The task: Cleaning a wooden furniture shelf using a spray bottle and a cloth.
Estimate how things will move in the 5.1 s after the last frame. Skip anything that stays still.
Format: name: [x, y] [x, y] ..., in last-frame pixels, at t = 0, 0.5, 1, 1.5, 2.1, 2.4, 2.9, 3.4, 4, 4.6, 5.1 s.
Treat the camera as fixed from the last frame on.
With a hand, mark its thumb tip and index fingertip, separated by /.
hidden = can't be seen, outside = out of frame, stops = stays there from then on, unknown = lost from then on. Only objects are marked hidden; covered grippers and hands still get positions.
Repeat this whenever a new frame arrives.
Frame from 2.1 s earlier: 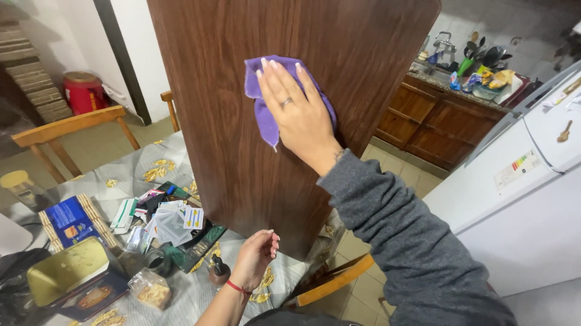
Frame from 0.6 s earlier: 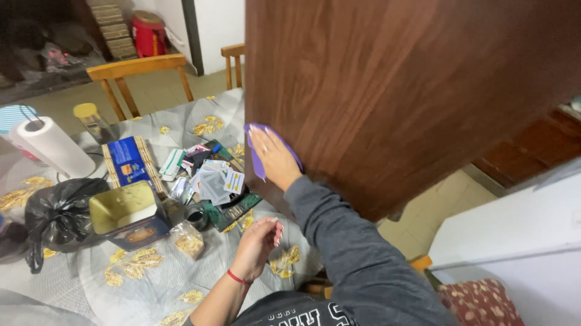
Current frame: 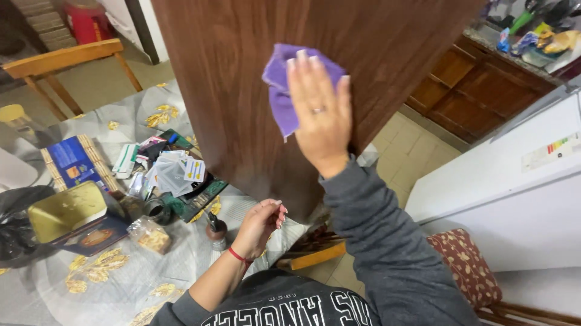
purple cleaning cloth: [298, 86] [304, 182] [355, 188] [397, 172] [355, 225] [341, 153] [420, 9] [351, 133] [293, 220] [306, 187] [291, 233]
left hand: [276, 203]/[281, 211] [299, 226]/[305, 233] [300, 237]/[305, 244] [321, 243]/[326, 250] [296, 248]/[301, 254] [281, 241]/[286, 246] [277, 235]/[282, 239] [280, 241]/[285, 246] [272, 274]/[278, 279] [271, 275]/[276, 281] [254, 263]/[258, 267]
right hand: [299, 98]/[290, 67] [309, 193]/[301, 172] [361, 194]/[350, 175] [386, 176]/[400, 166] [345, 226]/[361, 212] [334, 161]/[387, 127] [403, 19]/outside [344, 135]/[396, 107] [297, 216]/[309, 196] [314, 198]/[302, 168] [290, 235]/[276, 212]

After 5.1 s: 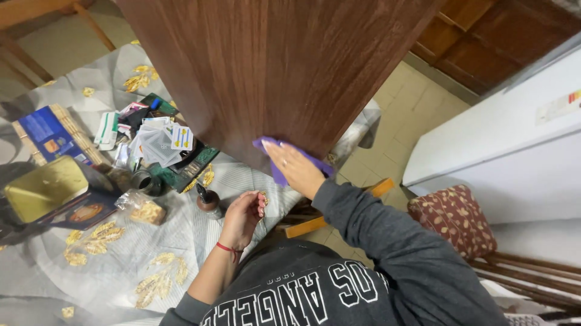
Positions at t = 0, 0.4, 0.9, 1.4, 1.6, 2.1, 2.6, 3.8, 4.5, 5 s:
purple cleaning cloth: [287, 161] [301, 141] [231, 151] [273, 168] [272, 167] [115, 108] [194, 146] [91, 88] [239, 120] [304, 22]
left hand: [255, 194]/[259, 198] [250, 191]/[255, 194] [221, 191]/[226, 194] [206, 192]/[211, 195] [203, 190]/[208, 194] [173, 188]/[182, 192] [99, 178]/[107, 179] [126, 189]/[131, 189] [182, 150]/[187, 152] [211, 162]/[218, 164]
right hand: [286, 164]/[270, 142] [302, 148]/[286, 129] [231, 154]/[213, 135] [256, 181]/[250, 170] [251, 182]/[250, 174] [114, 117]/[91, 93] [180, 158]/[170, 144] [92, 104]/[68, 77] [241, 131]/[224, 112] [309, 49]/[305, 2]

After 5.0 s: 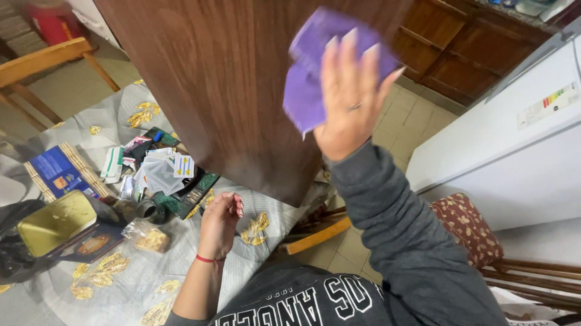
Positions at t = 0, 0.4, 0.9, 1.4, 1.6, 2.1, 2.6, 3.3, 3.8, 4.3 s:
purple cleaning cloth: [325, 71] [311, 153] [338, 211] [278, 158] [295, 120] [260, 157] [310, 83] [284, 110] [278, 33] outside
left hand: [228, 197]/[235, 199] [240, 210]/[245, 213] [236, 233]/[249, 242] [232, 237]/[203, 210] [253, 212]/[211, 191] [271, 199]/[232, 178] [272, 197]/[228, 177] [270, 193]/[234, 170] [273, 189]/[239, 159] [269, 187]/[238, 155]
right hand: [329, 94]/[327, 54] [312, 157]/[344, 136] [330, 213]/[355, 191] [279, 164]/[294, 123] [292, 125]/[305, 85] [270, 168]/[269, 131] [301, 86]/[324, 48] [295, 125]/[288, 88] [297, 44]/outside outside

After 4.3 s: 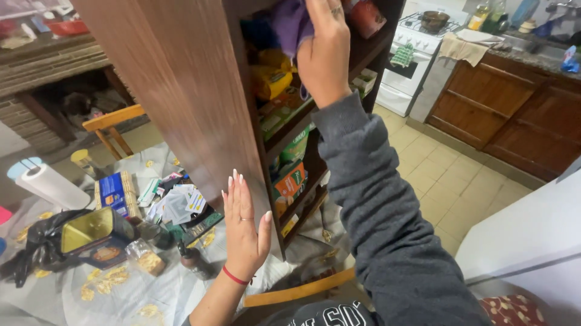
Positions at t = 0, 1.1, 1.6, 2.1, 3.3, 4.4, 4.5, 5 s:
purple cleaning cloth: [292, 27] outside outside outside [319, 100] [305, 99] [297, 113] [264, 168]
left hand: [268, 213]/[242, 180] [307, 126]/[295, 96] [305, 122]/[292, 95] [300, 130]/[288, 104] [308, 141]/[295, 116] [321, 188]/[309, 164] [318, 193]/[306, 169] [303, 229]/[290, 210]
right hand: [314, 34]/outside outside outside outside [326, 109]/[324, 78] [321, 107]/[309, 81] [313, 120]/[299, 95] [286, 178]/[266, 152]

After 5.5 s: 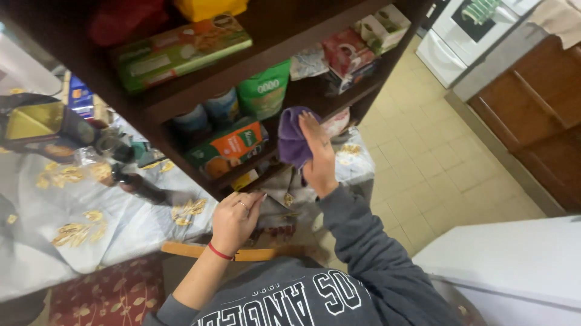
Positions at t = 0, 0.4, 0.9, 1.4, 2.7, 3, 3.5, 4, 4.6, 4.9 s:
purple cleaning cloth: [294, 136] [296, 149] [329, 127] [297, 149] [310, 138] [295, 150] [275, 172] [258, 194] [275, 216] [264, 231]
left hand: [263, 198]/[262, 195] [284, 199]/[285, 194] [297, 201]/[296, 196] [308, 197]/[308, 192] [305, 191]/[303, 187] [283, 205]/[282, 202] [264, 222]/[263, 219] [259, 237]/[260, 232] [248, 246]/[246, 244] [250, 245]/[247, 237]
right hand: [305, 149]/[301, 120] [311, 166]/[297, 136] [336, 145]/[330, 116] [311, 161]/[298, 139] [318, 150]/[310, 127] [303, 163]/[294, 141] [284, 182]/[273, 161] [269, 198]/[255, 182] [274, 209]/[272, 190] [261, 222]/[255, 204]

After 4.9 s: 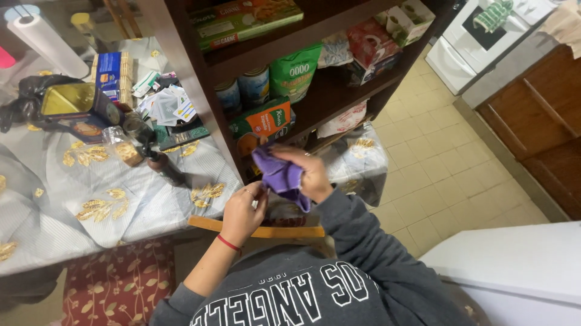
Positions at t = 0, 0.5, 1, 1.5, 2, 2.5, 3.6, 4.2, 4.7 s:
purple cleaning cloth: [281, 177] [275, 156] [302, 140] [321, 122] [324, 120] [336, 116] [358, 107] outside outside
green and orange Knorr soup packet: [261, 125] [261, 125] [303, 112] [295, 88] [297, 94] [310, 95] [321, 51] outside outside
left hand: [266, 194]/[264, 186] [280, 182]/[274, 174] [293, 155]/[285, 150] [283, 113]/[268, 110] [274, 110]/[266, 112] [280, 106]/[278, 104] [292, 100]/[296, 105] [280, 112]/[286, 109] [271, 117]/[279, 119]
right hand: [279, 169]/[275, 151] [290, 158]/[271, 144] [312, 132]/[292, 124] [329, 112]/[314, 105] [310, 104]/[316, 90] [322, 105]/[320, 96] [362, 66]/[352, 72] outside outside

